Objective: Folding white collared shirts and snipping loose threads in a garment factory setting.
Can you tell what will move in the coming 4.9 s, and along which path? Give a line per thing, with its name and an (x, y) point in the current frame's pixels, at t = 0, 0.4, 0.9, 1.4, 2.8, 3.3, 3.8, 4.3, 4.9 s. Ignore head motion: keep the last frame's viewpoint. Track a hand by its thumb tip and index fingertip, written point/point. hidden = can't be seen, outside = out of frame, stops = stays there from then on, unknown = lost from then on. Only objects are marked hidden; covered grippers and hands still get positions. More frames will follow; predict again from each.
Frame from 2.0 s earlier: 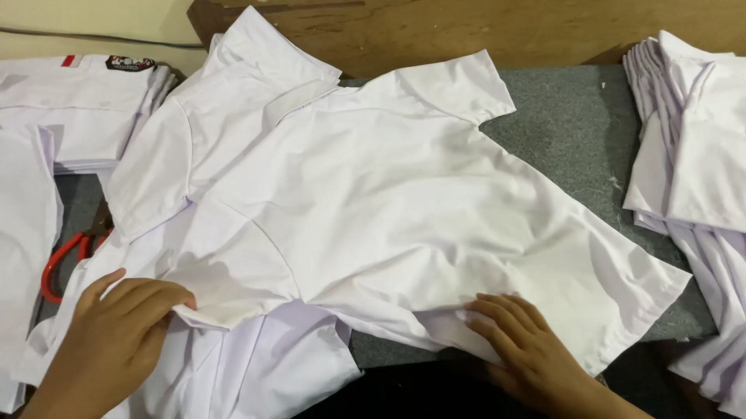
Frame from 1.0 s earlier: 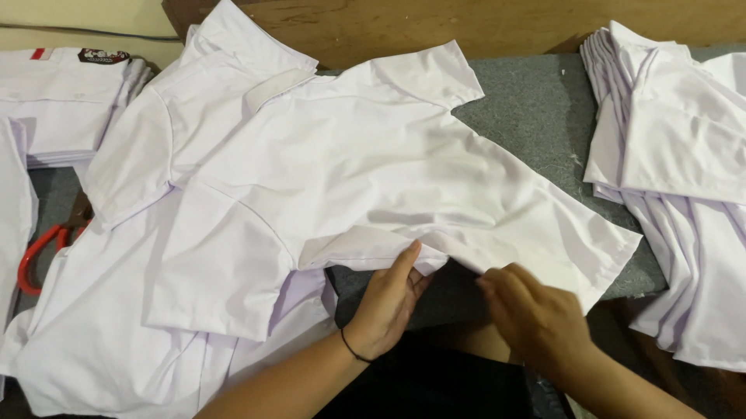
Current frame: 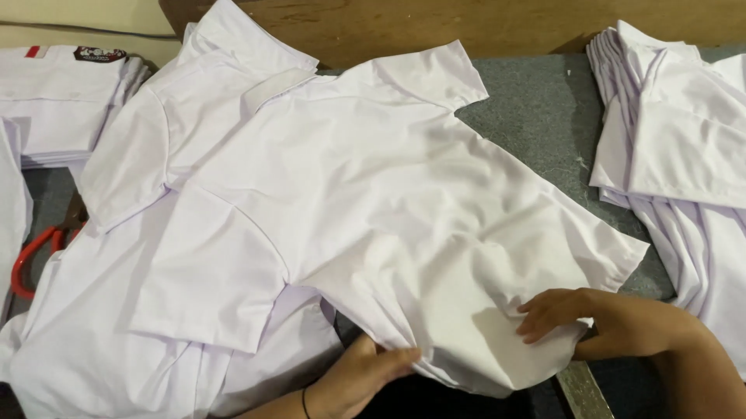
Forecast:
white short-sleeved collared shirt: (382, 209) (384, 214) (385, 209) (391, 203) (396, 196) (367, 196) (357, 190) stops
left hand: (418, 352)/(422, 317) (406, 373)/(410, 365) (382, 391)/(395, 374) (355, 298)/(350, 274) (273, 102)/(240, 102) (182, 166)/(152, 164) (355, 291)/(332, 315) (453, 363)/(454, 363) (232, 218)/(214, 192)
right hand: (561, 357)/(528, 342) (497, 286)/(487, 278) (396, 234)/(390, 234) (458, 153)/(460, 155) (559, 192)/(564, 198) (535, 70)/(539, 72) (421, 209)/(413, 188) (442, 232)/(432, 220) (460, 288)/(456, 261)

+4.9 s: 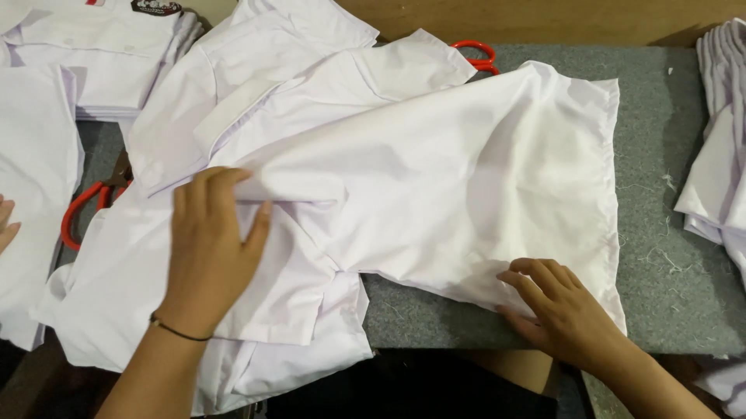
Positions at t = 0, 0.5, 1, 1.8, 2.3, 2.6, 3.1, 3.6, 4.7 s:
white short-sleeved collared shirt: (402, 184) (401, 191) (406, 219) (405, 220) (405, 220) (405, 220) (406, 225) (412, 228) (421, 217)
left hand: (265, 206)/(248, 176) (217, 262)/(199, 236) (286, 334)/(272, 333) outside/(463, 401) outside/(438, 409) (238, 310)/(287, 288) (206, 296)/(228, 295) (209, 299)/(236, 293) (223, 229)/(224, 251)
right hand: (501, 308)/(501, 279) (556, 322)/(556, 316) (560, 320)/(568, 319) (511, 296)/(509, 299) (520, 339)/(511, 308) (583, 341)/(568, 313) (664, 338)/(649, 324) (664, 352)/(647, 333) (651, 292)/(656, 284)

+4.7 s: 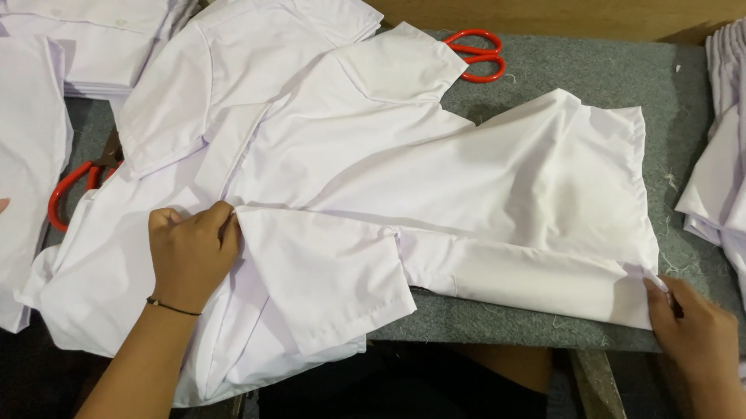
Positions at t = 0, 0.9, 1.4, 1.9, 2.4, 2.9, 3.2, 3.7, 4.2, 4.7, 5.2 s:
white short-sleeved collared shirt: (425, 207) (424, 206) (419, 211) (421, 210) (428, 208) (428, 199) (430, 201) (430, 182) (429, 187) (426, 194) (425, 194)
left hand: (222, 214)/(222, 236) (222, 210)/(220, 231) (221, 236)/(207, 269) (215, 155)/(205, 152) (325, 85)/(304, 86) (259, 60)/(251, 69) (327, 48)/(299, 38) outside (291, 31)/(288, 8) (353, 124)/(361, 112) (258, 235)/(255, 221)
right hand: (652, 289)/(658, 282) (655, 282)/(663, 272) (642, 279)/(660, 271) (668, 205)/(668, 211) (630, 137)/(640, 152) (637, 143)/(645, 154) (627, 111)/(634, 129) (629, 103)/(638, 110) (637, 104)/(646, 110) (631, 109)/(638, 111) (508, 197)/(503, 196)

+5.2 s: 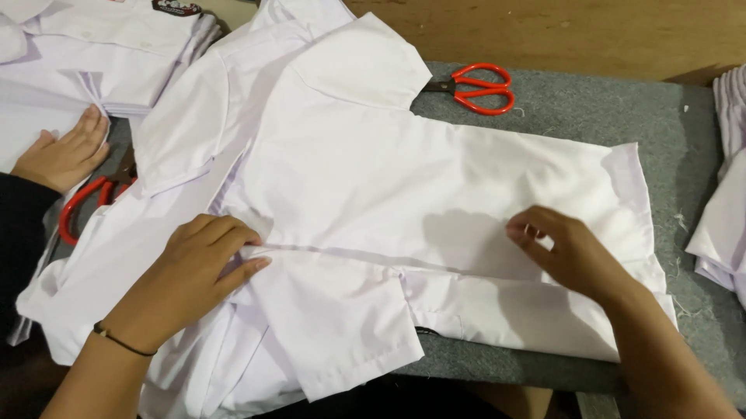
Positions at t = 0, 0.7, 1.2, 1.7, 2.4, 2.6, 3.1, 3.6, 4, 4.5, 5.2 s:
left hand: (263, 265)/(261, 249) (217, 243)/(225, 247) (217, 255)/(242, 245) (232, 233)/(245, 247) (216, 240)/(253, 225) (272, 259)/(312, 230) (368, 299)/(370, 246) (346, 295)/(345, 243) (344, 294)/(345, 244) (342, 294)/(344, 243) (275, 328)/(302, 302)
right hand: (515, 236)/(509, 234) (518, 283)/(542, 293) (556, 286)/(587, 300) (570, 274)/(598, 284) (574, 276)/(598, 268) (488, 315)/(494, 272) (493, 335)/(499, 276) (639, 311)/(676, 284) (669, 300)/(674, 313) (655, 307)/(666, 310) (453, 319)/(439, 300)

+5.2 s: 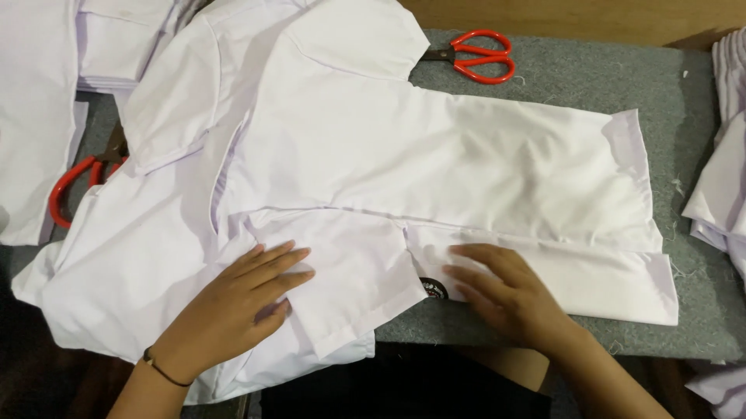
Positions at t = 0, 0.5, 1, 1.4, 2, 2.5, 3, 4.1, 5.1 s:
left hand: (285, 302)/(312, 276) (288, 260)/(279, 268) (292, 254)/(277, 264) (336, 263)/(338, 243) (274, 224)/(255, 182) (256, 200)/(245, 198) (251, 200)/(239, 204) (402, 331)/(394, 260) (422, 299)/(446, 266)
right hand: (463, 287)/(449, 268) (421, 260)/(411, 249) (413, 245)/(415, 226) (411, 243)/(413, 230) (482, 233)/(487, 220) (592, 255)/(592, 249) (609, 242)/(615, 242) (430, 329)/(421, 268) (499, 274)/(511, 220)

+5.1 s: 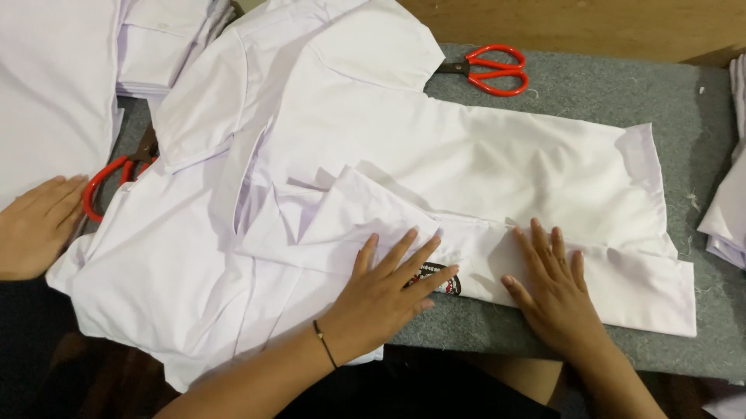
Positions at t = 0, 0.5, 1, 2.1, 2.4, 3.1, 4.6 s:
left hand: (429, 302)/(453, 269) (428, 326)/(444, 272) (321, 243)/(321, 205) (309, 220)/(300, 219) (320, 230)/(311, 208) (317, 263)/(314, 263) (373, 213)/(374, 188)
right hand: (506, 281)/(520, 229) (606, 287)/(650, 246) (467, 258)/(461, 232) (413, 204)/(411, 204) (403, 229)/(396, 228) (413, 262)/(392, 256) (519, 189)/(522, 163)

